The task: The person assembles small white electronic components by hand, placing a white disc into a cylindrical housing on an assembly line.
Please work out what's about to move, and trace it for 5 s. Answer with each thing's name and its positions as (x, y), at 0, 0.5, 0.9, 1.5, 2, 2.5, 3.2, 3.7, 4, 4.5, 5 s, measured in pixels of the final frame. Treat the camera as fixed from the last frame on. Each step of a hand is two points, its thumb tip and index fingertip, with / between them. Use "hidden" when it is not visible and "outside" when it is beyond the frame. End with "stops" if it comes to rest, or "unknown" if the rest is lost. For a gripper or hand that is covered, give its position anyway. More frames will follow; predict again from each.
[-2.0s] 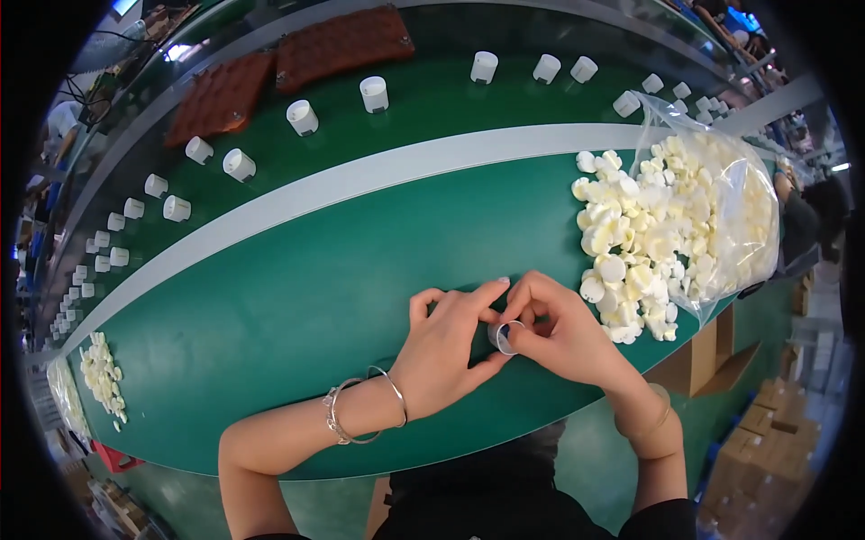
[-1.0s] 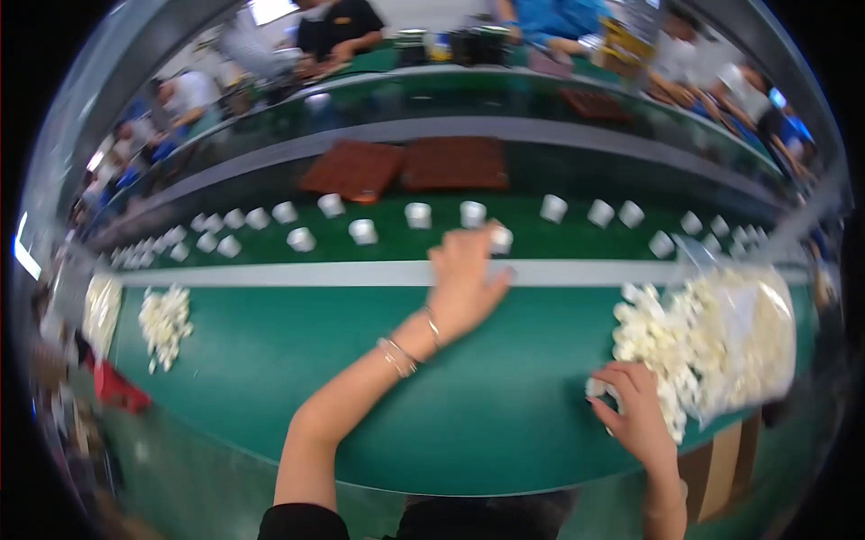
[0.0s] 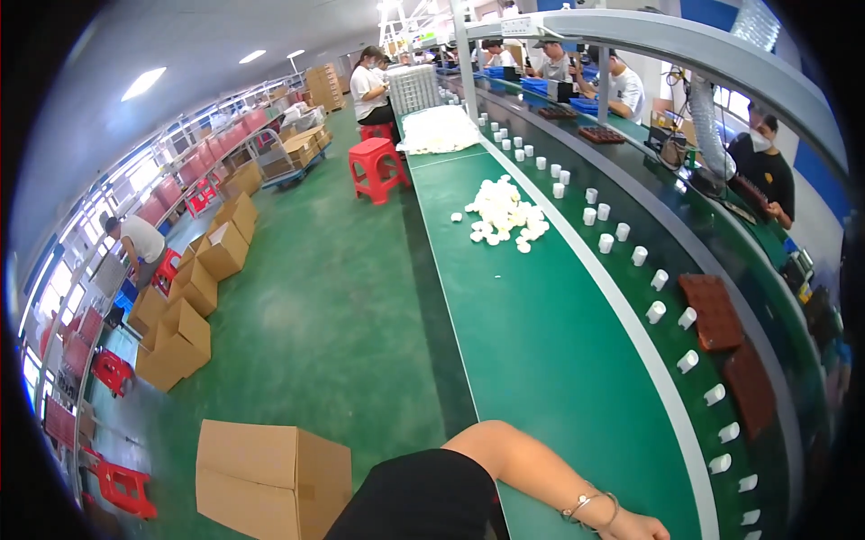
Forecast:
white cylindrical housing: hidden hidden hidden hidden outside outside outside outside (734, 494) (748, 488) (748, 488)
small white disc: outside outside outside hidden outside outside outside outside (719, 485) hidden hidden
left hand: outside outside outside outside outside outside outside outside (706, 491)/(723, 479) outside (664, 524)/(667, 525)

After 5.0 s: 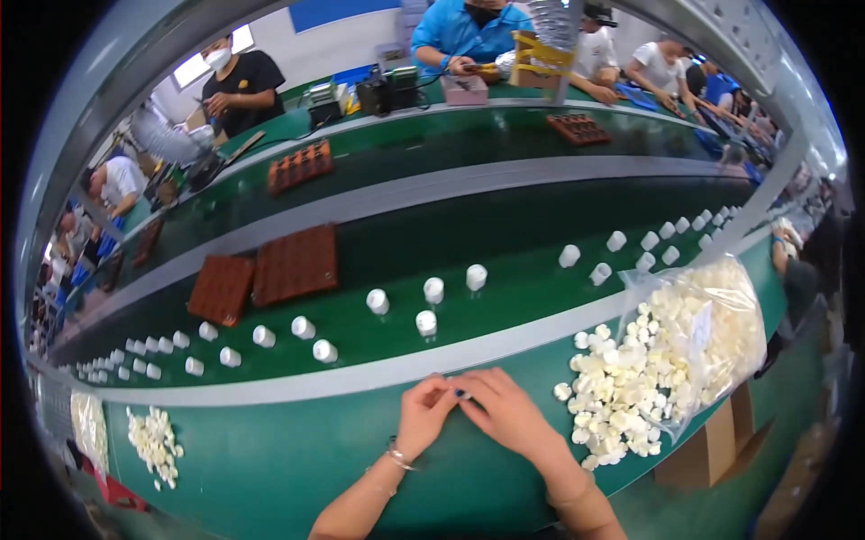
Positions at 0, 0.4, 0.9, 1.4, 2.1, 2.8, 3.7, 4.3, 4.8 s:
small white disc: (495, 410) (464, 393) (458, 396) (461, 396) (472, 392) stops
left hand: (458, 393)/(462, 388) (452, 392)/(464, 389) (449, 390)/(461, 391) (451, 389)/(463, 391) (474, 390)/(485, 393) (464, 387)/(481, 391) stops

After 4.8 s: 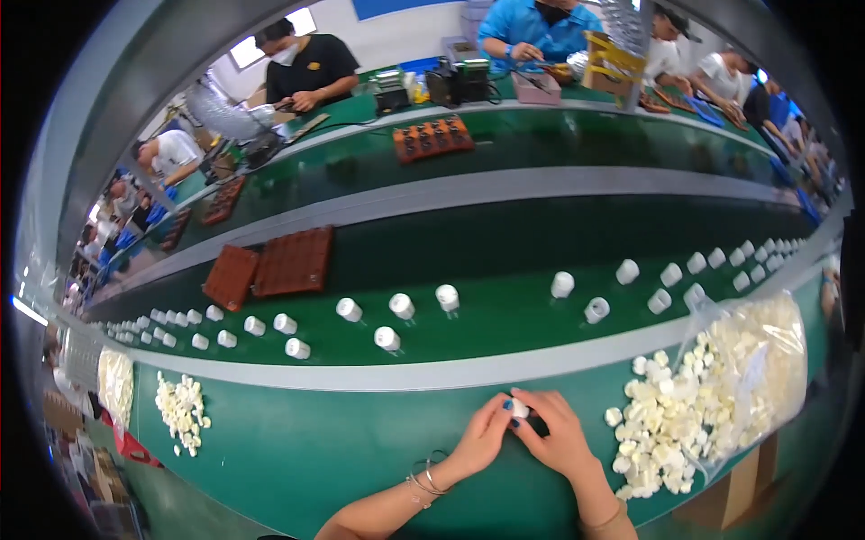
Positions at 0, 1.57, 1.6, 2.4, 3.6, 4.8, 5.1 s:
white cylindrical housing: (596, 310) (551, 440) (551, 441) (552, 442) (437, 321) stops
white cylindrical housing: (660, 301) (660, 301) (660, 301) (660, 301) (603, 306) (558, 434) (556, 433)
small white disc: (519, 408) (557, 448) (557, 449) (550, 448) hidden hidden hidden
small white disc: hidden hidden hidden hidden (586, 427) (560, 434) (559, 433)
left hand: (507, 402)/(520, 409) (540, 463)/(551, 436) (540, 463)/(551, 437) (541, 461)/(548, 437) (605, 317)/(603, 294) (549, 450)/(561, 400) (546, 447)/(562, 404)
right hand: (516, 422)/(516, 393) (556, 464)/(561, 438) (556, 464)/(561, 437) (550, 446)/(557, 436) (589, 441)/(588, 426) (558, 434)/(567, 426) (556, 429)/(565, 419)

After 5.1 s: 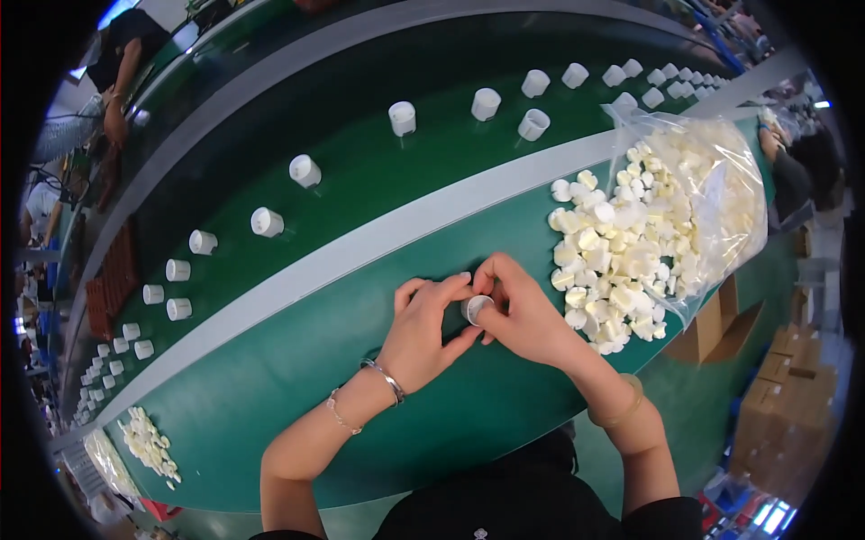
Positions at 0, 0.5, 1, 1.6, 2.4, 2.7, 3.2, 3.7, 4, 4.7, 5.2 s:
white cylindrical housing: (477, 310) (369, 184) (303, 214) stops
white cylindrical housing: (534, 124) (534, 124) (523, 135) (461, 316) (459, 314) (471, 313) (396, 165) (349, 180) stops
white cylindrical housing: (624, 104) (624, 104) (624, 104) (624, 104) (624, 104) (624, 104) (624, 104) (624, 104) (624, 104) (624, 104) (554, 117)
small white disc: hidden (559, 253) (509, 284) (469, 314) (469, 311) hidden hidden hidden hidden hidden hidden
small white disc: hidden hidden hidden hidden hidden hidden (545, 258) (468, 254) (480, 267) (497, 261) (566, 281)
left hand: (471, 330)/(468, 274) (381, 188)/(375, 149) (508, 151)/(507, 134) (461, 332)/(463, 282) (466, 327)/(466, 281) (465, 328)/(476, 285) (396, 186)/(401, 144) (469, 264)/(482, 253) (475, 273)/(493, 271) (470, 253)/(480, 251) (552, 133)/(547, 108)
right hand: (474, 306)/(481, 289) (574, 263)/(567, 245) (524, 304)/(516, 286) (481, 331)/(469, 299) (470, 305)/(476, 296) (471, 304)/(474, 277) (554, 270)/(547, 242) (482, 271)/(469, 243) (487, 285)/(470, 250) (495, 277)/(501, 242) (548, 293)/(571, 261)

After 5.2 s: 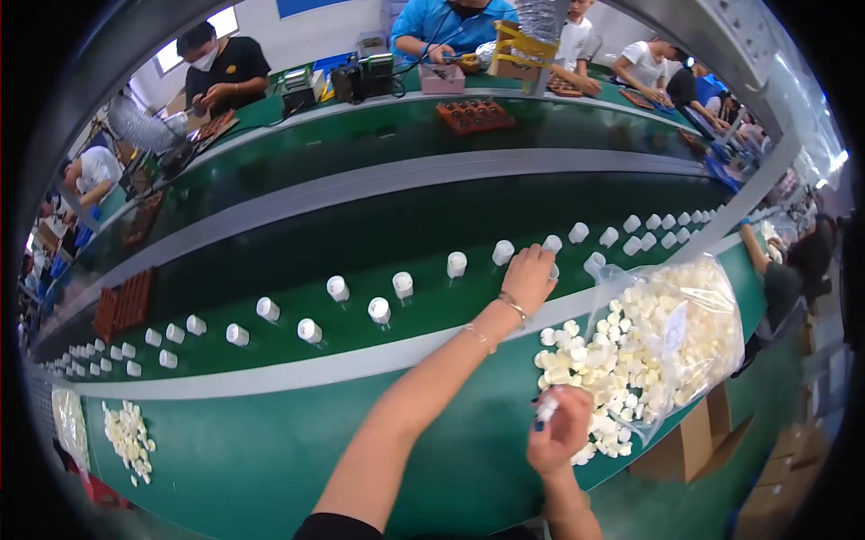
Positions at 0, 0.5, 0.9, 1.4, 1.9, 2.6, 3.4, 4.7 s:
white cylindrical housing: (551, 273) (466, 391) (463, 394) (468, 394) (471, 390) (406, 308) (348, 323) (348, 323)
white cylindrical housing: (595, 263) (595, 263) (595, 263) (595, 263) (595, 263) (595, 263) (558, 276) (466, 409)
small white disc: (546, 409) (485, 410) (477, 406) (480, 407) (471, 396) (398, 303) hidden hidden
small white disc: hidden hidden hidden hidden hidden (505, 393) (506, 412) (475, 420)
left hand: (551, 286)/(548, 263) (461, 422)/(478, 364) (470, 425)/(477, 372) (473, 421)/(478, 372) (462, 409)/(473, 370) (394, 340)/(388, 305) (556, 287)/(555, 260) (468, 438)/(482, 381)
right hand: (530, 419)/(552, 392) (489, 426)/(488, 396) (481, 420)/(480, 396) (480, 405)/(483, 398) (501, 391)/(496, 375) (521, 402)/(507, 387) (516, 424)/(505, 399) (488, 433)/(471, 415)

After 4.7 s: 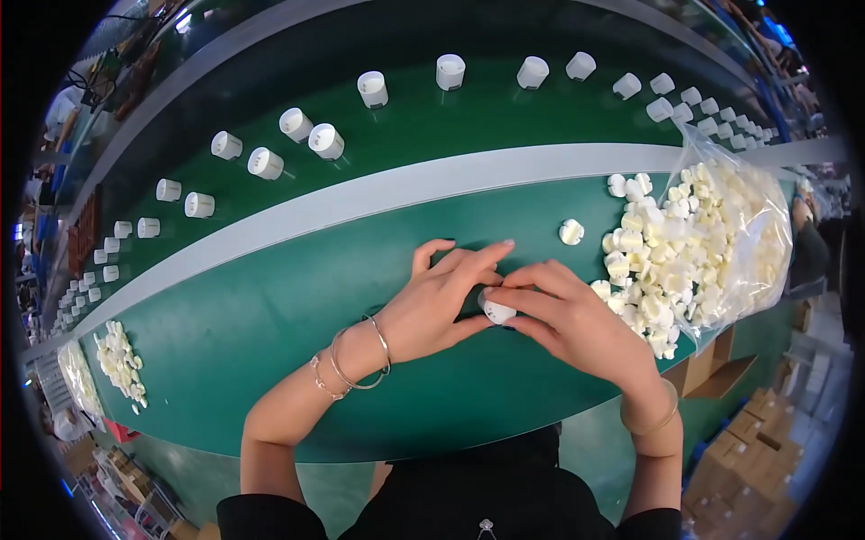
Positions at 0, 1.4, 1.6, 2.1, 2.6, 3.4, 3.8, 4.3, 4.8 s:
white cylindrical housing: (491, 301) (459, 169) (417, 130) (404, 139) stops
white cylindrical housing: (660, 109) (660, 109) (660, 109) (660, 109) (660, 109) (523, 296) (520, 289) (524, 289) (529, 290)
small white disc: (499, 309) (456, 166) (419, 129) (400, 129) hidden hidden hidden hidden hidden
small white disc: (572, 231) (572, 231) (573, 229) (525, 256) (547, 301) (579, 310) (529, 290) (528, 287) hidden
left hand: (483, 322)/(511, 244) (450, 194)/(461, 144) (414, 154)/(418, 108) (500, 288)/(502, 254) (518, 283)/(551, 271) (501, 300)/(522, 278) (498, 304)/(516, 274) (507, 305)/(521, 276) (509, 303)/(523, 276)
right hand: (514, 326)/(493, 298) (590, 229)/(584, 193) (570, 236)/(572, 210) (526, 261)/(521, 234) (538, 307)/(533, 277) (571, 325)/(578, 290) (530, 308)/(529, 278) (523, 290)/(531, 277) (526, 286)/(539, 274)

